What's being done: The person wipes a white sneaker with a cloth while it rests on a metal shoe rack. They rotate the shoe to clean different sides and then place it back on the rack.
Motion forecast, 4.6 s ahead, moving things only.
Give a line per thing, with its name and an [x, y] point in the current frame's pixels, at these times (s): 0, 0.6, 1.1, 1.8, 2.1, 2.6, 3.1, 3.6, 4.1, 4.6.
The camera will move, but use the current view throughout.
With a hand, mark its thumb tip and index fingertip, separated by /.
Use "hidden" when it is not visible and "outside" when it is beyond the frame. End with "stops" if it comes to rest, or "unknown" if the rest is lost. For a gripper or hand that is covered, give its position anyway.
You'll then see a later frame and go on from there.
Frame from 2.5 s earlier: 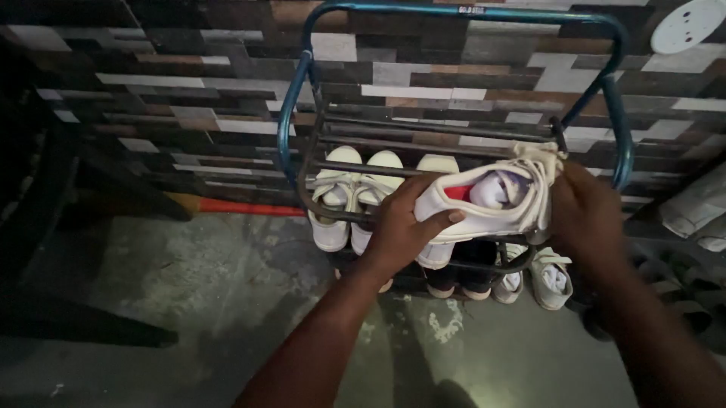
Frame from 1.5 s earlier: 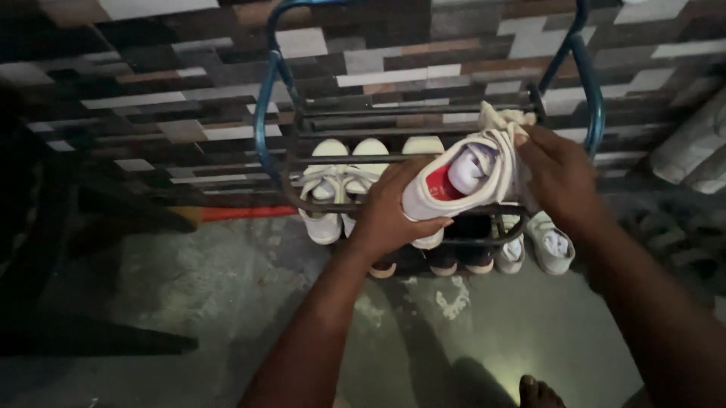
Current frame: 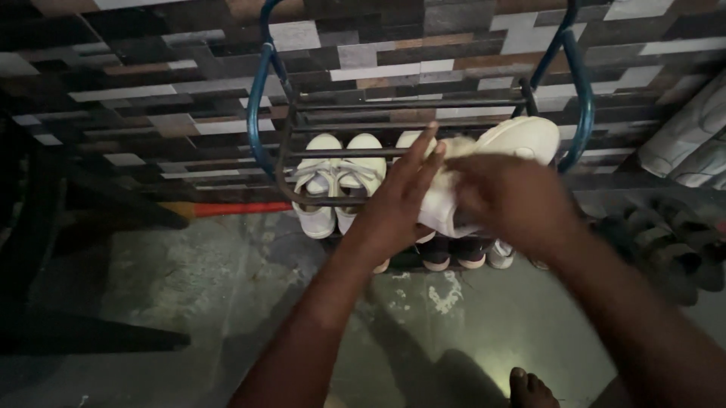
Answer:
white lace-up sneaker with red insole: [490, 168] [496, 173] [490, 176] [476, 193] [471, 186] [442, 176] [410, 162] [399, 178] [402, 173] [525, 218]
cream wiping cloth: [456, 159] [431, 181] [426, 181] [497, 126] [496, 122] [530, 126] [535, 128] [535, 133] [468, 209] [611, 256]
left hand: [437, 230]/[444, 145] [440, 228]/[429, 148] [431, 226]/[421, 143] [436, 229]/[444, 162] [436, 222]/[440, 161] [444, 218]/[432, 158] [442, 216]/[433, 157] [441, 208]/[425, 159] [438, 209]/[424, 162] [494, 298]/[518, 239]
right hand: [466, 197]/[458, 173] [442, 218]/[434, 189] [450, 219]/[436, 185] [524, 144]/[522, 125] [522, 139]/[518, 122] [526, 161]/[529, 155] [525, 174]/[527, 168] [522, 181]/[528, 150] [502, 181]/[477, 166] [593, 208]/[583, 196]

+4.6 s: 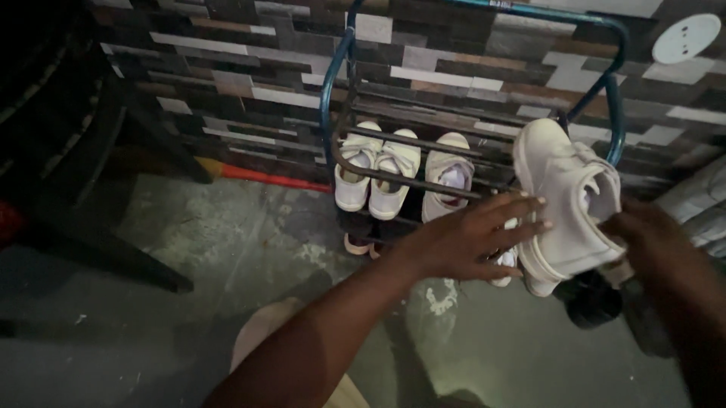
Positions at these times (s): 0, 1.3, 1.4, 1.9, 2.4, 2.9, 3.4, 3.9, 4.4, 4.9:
white lace-up sneaker with red insole: [565, 204] [509, 217] [504, 205] [504, 198] [513, 186] [518, 187] [515, 174] stops
white lace-up sneaker with red insole: [448, 181] [448, 181] [448, 181] [455, 179] [461, 191] [466, 186] [477, 170] stops
cream wiping cloth: [616, 270] [540, 233] [536, 231] hidden hidden hidden hidden [518, 287] [515, 289] [513, 299]
left hand: [517, 275]/[551, 225] [448, 248]/[463, 199] [449, 246]/[464, 200] [452, 247]/[462, 201] [457, 249]/[463, 225] [473, 231]/[482, 211] [474, 173]/[464, 153] [541, 234]/[534, 209] [549, 243]/[545, 209] [547, 231]/[553, 188]
right hand: [610, 225]/[601, 217] [528, 243]/[532, 225] [528, 231]/[539, 213] [476, 254]/[518, 224] [487, 241]/[523, 216] [499, 248]/[533, 221] [533, 286]/[540, 275] [521, 288]/[530, 284] [515, 288]/[525, 289] [518, 295]/[524, 295]

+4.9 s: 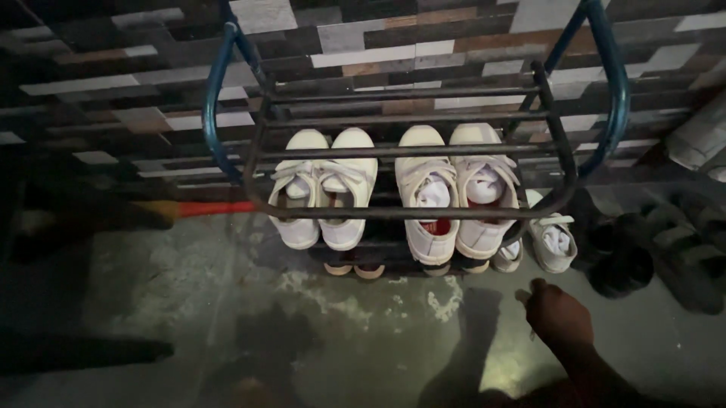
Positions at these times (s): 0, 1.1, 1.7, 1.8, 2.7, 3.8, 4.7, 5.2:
cream wiping cloth: [523, 298] hidden hidden hidden [416, 269] [525, 144] [416, 213] [569, 152]
white velcro-strap shoe: [508, 253] hidden [531, 263] [578, 246] [353, 222] [412, 193] [449, 193] [453, 202]
left hand: [525, 294]/[519, 230] [415, 183]/[401, 169] [412, 164]/[397, 147] [423, 154]/[408, 136] [385, 234]/[364, 173] [374, 187]/[379, 174] [351, 201]/[388, 181] [405, 197]/[386, 180]
right hand: [527, 293]/[535, 289] [510, 279]/[514, 267] [518, 332]/[526, 325] [521, 344]/[530, 335] [415, 286]/[403, 243] [504, 186]/[521, 145] [430, 285]/[384, 237] [546, 197]/[541, 148]

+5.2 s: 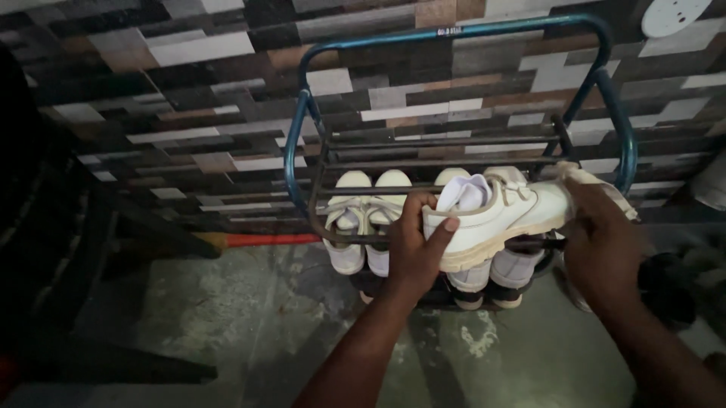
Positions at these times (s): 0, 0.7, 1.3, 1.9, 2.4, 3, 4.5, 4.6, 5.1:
cream wiping cloth: [592, 185] [593, 173] [591, 174] [556, 187] [554, 172] [572, 165] [504, 188] [533, 173] [521, 188]
white velcro-strap shoe: [501, 215] [504, 213] [511, 227] [505, 230] [506, 231] [515, 229] [499, 235] stops
left hand: [456, 218]/[438, 206] [445, 212]/[443, 210] [466, 232]/[455, 216] [498, 286]/[487, 227] [462, 274]/[483, 213] [460, 257]/[496, 220] [458, 267]/[459, 199] [452, 261]/[458, 194] [452, 264]/[460, 197]
right hand: [576, 223]/[569, 182] [583, 223]/[572, 188] [583, 213]/[580, 175] [573, 228]/[543, 192] [576, 215]/[549, 184] [597, 207]/[579, 168] [507, 237]/[510, 209] [521, 229]/[514, 193] [530, 213]/[524, 194]

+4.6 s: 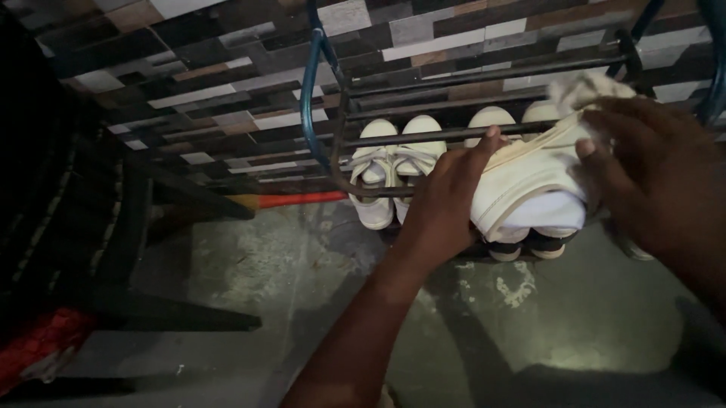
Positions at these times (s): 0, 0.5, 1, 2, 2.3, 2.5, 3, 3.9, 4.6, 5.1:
cream wiping cloth: [590, 95] [571, 117] [529, 139] [590, 91] [515, 130] [529, 124] [555, 129] [534, 153] [524, 164] [516, 153]
white velcro-strap shoe: [542, 176] [541, 176] [566, 154] [545, 169] [577, 139] [549, 160] [545, 166] [551, 169] [570, 149] [571, 143]
left hand: [484, 208]/[492, 130] [484, 212]/[494, 133] [484, 207]/[500, 132] [504, 216]/[483, 120] [488, 195]/[476, 114] [489, 200]/[486, 108] [495, 205]/[493, 126] [479, 203]/[505, 140] [481, 206]/[478, 117] [495, 205]/[478, 118]
right hand: [570, 167]/[563, 123] [582, 147]/[574, 124] [513, 224]/[518, 167] [607, 117]/[613, 101] [492, 217]/[494, 192] [542, 162]/[551, 133] [593, 158]/[594, 137] [544, 179]/[550, 149] [520, 198]/[520, 170] [527, 194]/[524, 160]

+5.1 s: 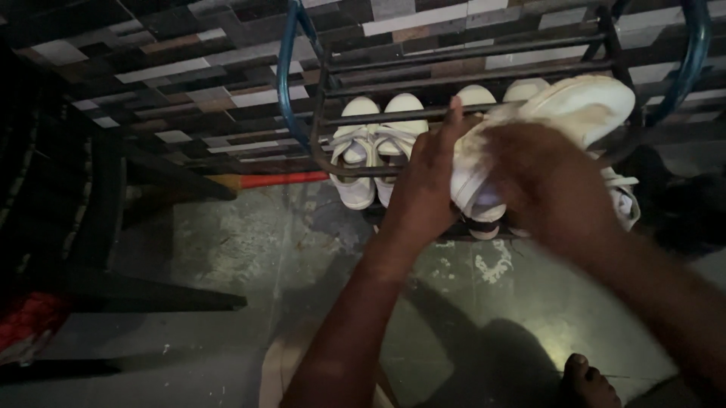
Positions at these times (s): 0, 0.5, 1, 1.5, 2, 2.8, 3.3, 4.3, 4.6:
cream wiping cloth: [490, 136] [600, 81] [538, 108] [484, 135] [580, 154] [505, 267] [519, 261] [562, 242] [665, 29]
white velcro-strap shoe: [542, 127] [525, 150] [533, 151] [558, 113] [515, 110] [446, 64] [447, 67] [480, 79] [524, 118]
left hand: [470, 188]/[452, 100] [470, 193]/[452, 99] [479, 193]/[456, 98] [477, 188]/[461, 94] [488, 168]/[460, 116] [441, 131]/[407, 99] [442, 135]/[411, 102] [451, 148]/[424, 109] [480, 182]/[454, 125]
right hand: [500, 177]/[498, 143] [614, 85]/[601, 99] [564, 151]/[571, 120] [499, 195]/[485, 166] [614, 161]/[618, 144] [502, 263]/[474, 218] [495, 248]/[477, 207] [544, 223]/[532, 221] [671, 74]/[690, 15]

